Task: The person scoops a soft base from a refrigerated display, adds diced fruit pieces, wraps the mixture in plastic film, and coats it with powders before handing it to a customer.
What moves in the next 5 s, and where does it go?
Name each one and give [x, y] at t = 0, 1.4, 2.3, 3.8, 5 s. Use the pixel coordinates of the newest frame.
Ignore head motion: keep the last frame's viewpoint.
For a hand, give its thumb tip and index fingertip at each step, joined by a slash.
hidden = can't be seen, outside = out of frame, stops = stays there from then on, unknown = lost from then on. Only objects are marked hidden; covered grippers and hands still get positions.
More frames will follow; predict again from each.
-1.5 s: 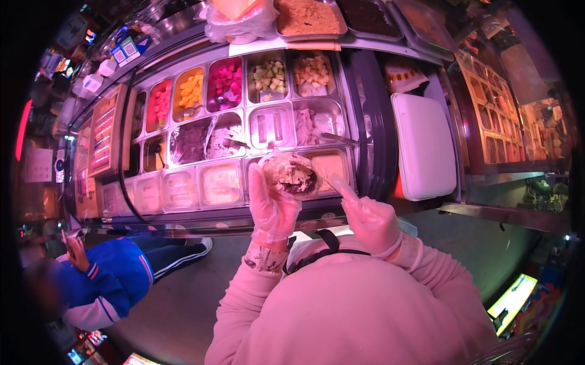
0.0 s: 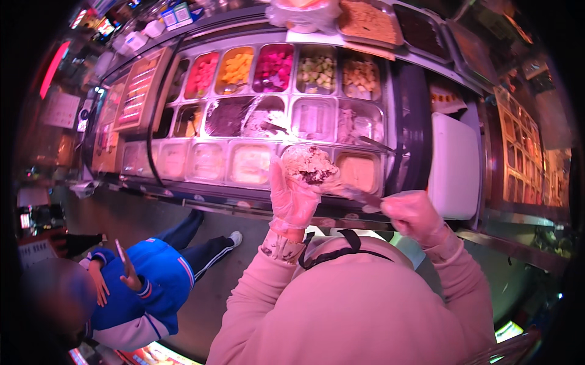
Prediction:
cream-filled dough wrapper: [308, 165] [191, 211] [190, 211] [208, 200] [171, 187]
long metal spatula: [358, 195] hidden hidden [358, 179] [358, 179]
metal cream spatula: hidden hidden hidden [266, 172] [229, 164]
clear plastic lid: [250, 164] [233, 165] [266, 119] [315, 115] [315, 115]
left hand: [268, 162]/[298, 146] [175, 210]/[191, 198] [167, 212]/[190, 197] [173, 202]/[199, 185] [148, 188]/[167, 175]
right hand: [386, 206]/[398, 223] [231, 144]/[236, 137] [284, 136]/[293, 140] [274, 175]/[287, 170] [235, 175]/[236, 174]

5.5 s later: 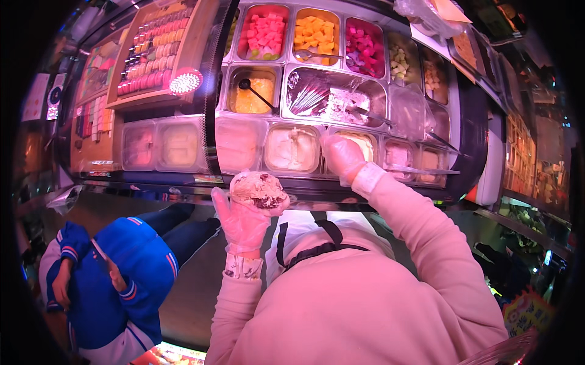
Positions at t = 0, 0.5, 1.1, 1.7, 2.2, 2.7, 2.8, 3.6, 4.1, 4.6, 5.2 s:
cream-filled dough wrapper: [259, 192] [266, 192] [278, 153] [276, 151] [271, 152] [254, 154] [251, 156] [242, 170] [243, 167] [258, 155] [276, 150]
metal cream spatula: [315, 137] [308, 161] [306, 161] [312, 174] [323, 171] [310, 187] [310, 186] [306, 146] [316, 164] [321, 158] [313, 170]
left hand: [210, 193]/[246, 171] [218, 195]/[252, 173] [225, 161]/[266, 130] [215, 159]/[242, 118] [244, 166]/[254, 126] [279, 164]/[236, 139] [271, 164]/[233, 142] [230, 172]/[236, 150] [240, 169]/[238, 149] [256, 157]/[255, 138] [269, 150]/[269, 132]
right hand: [324, 147]/[324, 151] [322, 174]/[320, 173] [339, 183]/[325, 158] [347, 198]/[331, 174] [347, 181]/[356, 199] [332, 201]/[328, 211] [333, 205]/[325, 211] [312, 163]/[313, 157] [325, 175]/[329, 173] [337, 174]/[347, 180] [346, 192]/[333, 174]

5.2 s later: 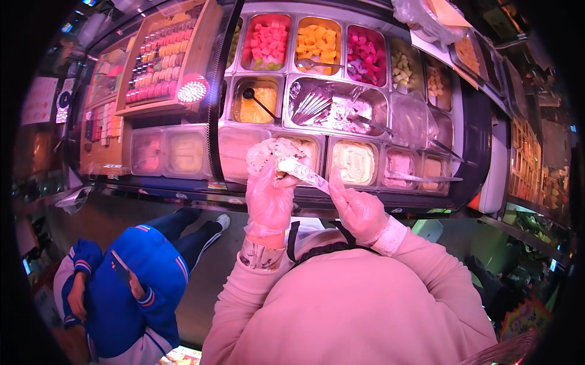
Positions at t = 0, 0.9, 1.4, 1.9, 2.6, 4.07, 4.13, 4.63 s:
cream-filled dough wrapper: [276, 160] [288, 161] [267, 167] [288, 169] [264, 178] [293, 175] [306, 172] [404, 141]
metal cream spatula: [313, 179] [339, 167] [352, 170] [349, 193] [335, 167] [403, 176] stops
clear plastic lid: [237, 151] [237, 151] [237, 151] [237, 151] [237, 151] [293, 154] [298, 152] [296, 164]
left hand: [270, 159]/[271, 142] [274, 159]/[283, 140] [304, 179]/[251, 141] [333, 184]/[264, 143] [278, 180]/[263, 158] [316, 188]/[290, 157] [328, 185]/[304, 153] [420, 153]/[400, 127]
right hand: [345, 200]/[331, 183] [369, 209]/[365, 186] [387, 215]/[374, 198] [380, 250]/[361, 231] [359, 186]/[353, 191] [313, 152]/[315, 152] [317, 151]/[318, 151] [436, 105]/[435, 106]

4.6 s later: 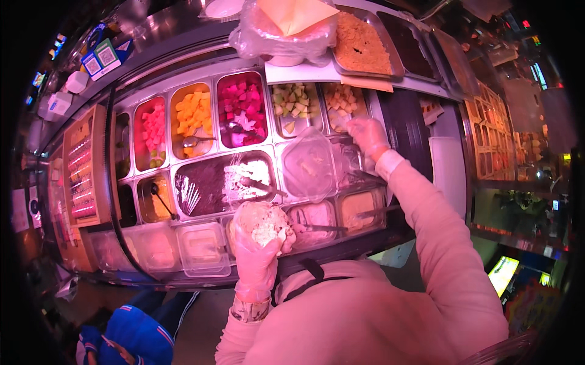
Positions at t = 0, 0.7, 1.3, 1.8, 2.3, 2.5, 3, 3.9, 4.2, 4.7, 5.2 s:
cream-filled dough wrapper: [263, 227] [269, 172] [249, 183] [244, 189] [245, 181] [242, 178] [243, 171] [230, 191] [215, 207] [195, 209] [202, 197]
pale orange melon pieces: hidden [347, 110] [248, 173] [241, 182] [243, 177] [239, 178] [235, 181] [226, 189] [213, 205] [191, 206] [200, 196]
pale green melon piece: hidden hidden hidden hidden [295, 112] [289, 113] [249, 164] [229, 188] [216, 205] [198, 217] [204, 207]
yellow-green melon piece: hidden hidden hidden hidden hidden hidden hidden [245, 172] [228, 199] [204, 206] [211, 196]
left hand: [283, 238]/[262, 207] [267, 176]/[264, 163] [238, 182]/[245, 167] [241, 186]/[235, 172] [224, 179]/[236, 169] [213, 179]/[232, 164] [236, 169]/[242, 158] [235, 199]/[229, 172] [220, 213]/[213, 186] [196, 217]/[193, 189] [204, 209]/[206, 180]
right hand: [348, 128]/[348, 128] [337, 112]/[347, 105] [263, 187]/[253, 182] [296, 114]/[296, 114] [301, 118]/[293, 112] [293, 117]/[290, 113] [255, 174]/[249, 173] [252, 178]/[247, 168] [228, 205]/[234, 199] [259, 131]/[264, 129] [241, 124]/[239, 125]

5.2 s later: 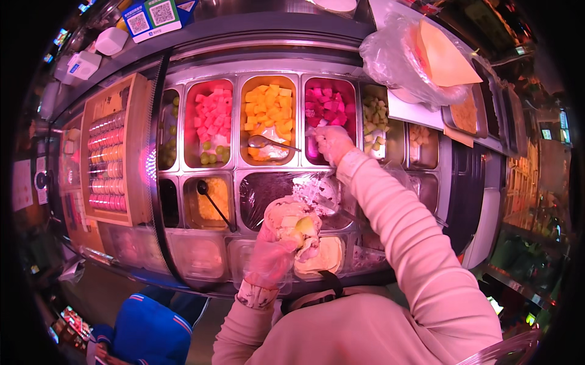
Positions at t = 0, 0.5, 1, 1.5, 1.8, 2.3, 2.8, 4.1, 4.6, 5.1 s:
cream-filled dough wrapper: [292, 224] [293, 203] [320, 167] [302, 172] [283, 178] [262, 171] [213, 209] [227, 191] [243, 152] [257, 139]
metal spoon: [315, 135] [324, 138] [350, 149] [329, 151] [295, 155] [261, 162] [334, 139] [310, 124] stops
metal spoon: [269, 142] [269, 142] [269, 142] [269, 142] [269, 142] [269, 142] [269, 142] [272, 137] [296, 120] [272, 126]
pale orange melon pieces: [289, 223] [291, 201] [313, 168] [299, 172] [279, 175] [258, 170] [208, 209] [223, 190] [238, 151] hidden
pale green melon piece: [294, 236] [298, 216] [322, 173] [302, 180] [285, 191] [263, 179] [216, 223] [229, 201] [244, 161] hidden
yellow-green melon piece: [304, 225] [308, 201] [327, 169] [315, 168] [296, 176] [279, 165] [228, 207] [240, 189] [255, 148] hidden
magenta dragon fruit cube: hidden hidden [311, 147] [287, 177] [267, 189] [246, 179] [201, 222] [217, 201] [232, 163] [246, 145]
magenta dragon fruit cube: hidden hidden [332, 149] [303, 153] [285, 157] [262, 153] [211, 196] [226, 177] [240, 138] [258, 117]
yellow mango cube: hidden hidden hidden hidden hidden hidden hidden hidden [277, 101] [248, 121]
yellow mango cube: hidden hidden hidden hidden hidden hidden hidden hidden [291, 104] [260, 132]
left hand: [299, 242]/[293, 203] [297, 220]/[288, 178] [284, 139]/[320, 140] [262, 157]/[294, 143] [237, 177]/[269, 147] [208, 170]/[250, 138] [167, 213]/[203, 182] [192, 190]/[220, 168] [208, 149]/[235, 132] [221, 131]/[248, 116]
right hand: [313, 130]/[311, 132] [327, 135]/[320, 141] [354, 160]/[351, 150] [340, 165]/[338, 160] [324, 169]/[316, 157] [315, 174]/[298, 140] [346, 127]/[345, 122] [275, 142]/[271, 149] [305, 128]/[298, 132] [301, 147]/[288, 118]

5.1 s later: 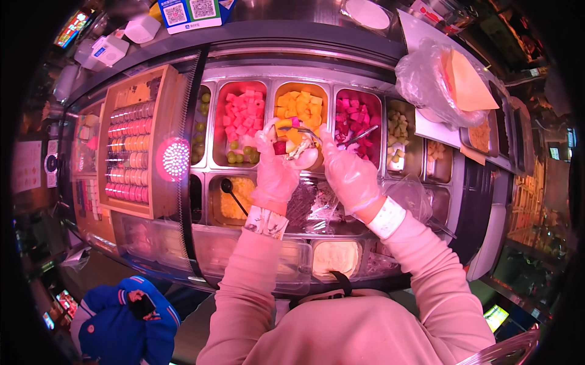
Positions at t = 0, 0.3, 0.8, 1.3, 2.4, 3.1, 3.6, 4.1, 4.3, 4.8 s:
cream-filled dough wrapper: [291, 143] [288, 143] [277, 144] [284, 113] [248, 157] [243, 183] [241, 185] [245, 176] [248, 172] [228, 191]
metal spoon: [307, 132] [302, 137] [288, 147] [305, 117] [310, 124] [308, 149] [299, 151] [261, 146] [248, 170] [294, 133]
magenta dragon fruit cube: [280, 148] [275, 149] [263, 155] [265, 125] [230, 168] [228, 192] hidden hidden hidden hidden
magenta dragon fruit cube: [293, 122] [283, 122] [276, 118] [285, 89] [251, 141] [245, 168] [242, 170] [243, 162] [244, 154] [228, 175]
yellow mango cube: [283, 125] [281, 127] [265, 132] [274, 110] [237, 156] [234, 180] [230, 183] [234, 173] [232, 167] [217, 189]
yellow mango cube: [294, 137] [293, 144] [279, 149] [287, 127] [250, 165] [246, 190] [243, 193] [248, 180] [249, 180] [236, 206]
yellow mango cube: hidden hidden hidden hidden hidden hidden [286, 158] [252, 149] [244, 173] [231, 191]
left hand: [258, 132]/[282, 120] [263, 134]/[274, 120] [282, 153]/[262, 120] [291, 133]/[270, 89] [254, 175]/[241, 129] [247, 198]/[235, 158] [233, 197]/[230, 161] [231, 179]/[231, 155] [231, 178]/[231, 151] [221, 201]/[220, 168]
right hand: [332, 154]/[323, 126] [328, 165]/[323, 136] [321, 174]/[308, 142] [343, 155]/[331, 118] [333, 139]/[325, 129] [324, 143]/[324, 143] [317, 152]/[318, 150] [308, 160]/[296, 145] [305, 193]/[281, 165] [325, 144]/[320, 134]

